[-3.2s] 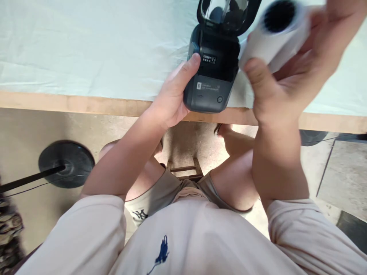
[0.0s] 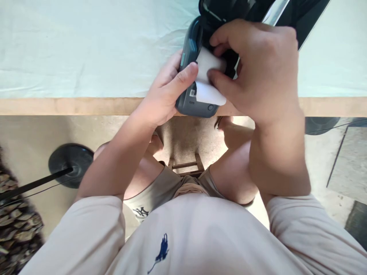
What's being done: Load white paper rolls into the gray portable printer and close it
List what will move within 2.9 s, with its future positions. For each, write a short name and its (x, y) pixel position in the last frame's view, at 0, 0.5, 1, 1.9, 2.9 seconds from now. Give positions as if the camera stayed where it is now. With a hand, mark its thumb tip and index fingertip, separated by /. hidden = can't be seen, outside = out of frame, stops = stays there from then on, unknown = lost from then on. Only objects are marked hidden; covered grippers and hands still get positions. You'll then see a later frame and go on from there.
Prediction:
gray portable printer: (200, 73) (201, 71) (176, 48) (178, 49) (186, 53)
white paper roll with wide black core: (210, 73) (225, 42) (238, 56) (222, 61) (222, 61)
white paper roll with narrow core: hidden hidden (253, 17) outside outside
left hand: (198, 59)/(201, 63) (191, 53)/(206, 57) (143, 32)/(185, 27) (146, 34)/(183, 33) (160, 37)/(192, 42)
right hand: (214, 81)/(208, 52) (241, 67)/(232, 24) (221, 73)/(230, 48) outside outside

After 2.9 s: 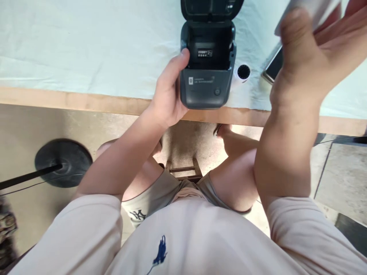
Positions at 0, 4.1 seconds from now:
white paper roll with narrow core: (310, 12) (293, 33)
left hand: (186, 48)/(216, 56) (186, 34)/(221, 40)
right hand: (281, 14)/outside (273, 48)/(282, 24)

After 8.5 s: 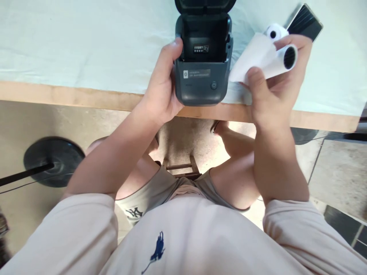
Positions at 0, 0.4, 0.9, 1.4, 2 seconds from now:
gray portable printer: (203, 60) (203, 59) (202, 61) (205, 68) (208, 68)
white paper roll with wide black core: (271, 63) (248, 77) (248, 77) hidden hidden
white paper roll with narrow core: (273, 36) (273, 36) (279, 27) (221, 42) (227, 45)
left hand: (180, 36)/(213, 45) (180, 36)/(212, 45) (178, 39)/(212, 48) (192, 55)/(206, 48) (196, 53)/(209, 46)
right hand: (255, 78)/(270, 51) (264, 86)/(273, 43) (268, 35)/outside (214, 56)/(220, 19) (223, 53)/(221, 39)

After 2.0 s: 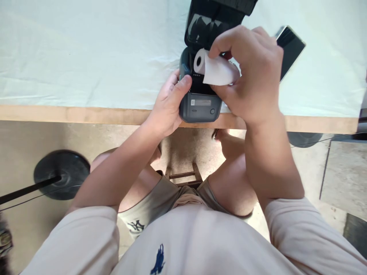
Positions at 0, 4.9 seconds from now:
gray portable printer: (201, 86) (191, 43)
white paper roll with narrow core: (216, 67) (182, 65)
left hand: (189, 75)/(200, 69) outside/(194, 7)
right hand: (213, 73)/(210, 62) (202, 27)/(218, 11)

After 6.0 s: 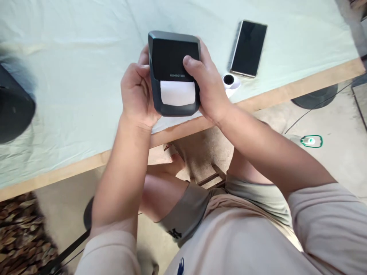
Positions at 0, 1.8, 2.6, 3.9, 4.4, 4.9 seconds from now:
gray portable printer: (175, 74) (176, 102) (171, 101) (175, 102) (175, 103) (170, 100)
white paper roll with wide black core: (231, 83) (231, 83) (231, 83) hidden (179, 90) (170, 102)
white paper roll with narrow core: (178, 92) hidden (256, 21) (220, 59) stops
left hand: (151, 69)/(152, 57) (159, 92)/(162, 84) (147, 88)/(168, 82) (151, 90)/(160, 79) (159, 91)/(160, 81) (167, 99)/(155, 83)

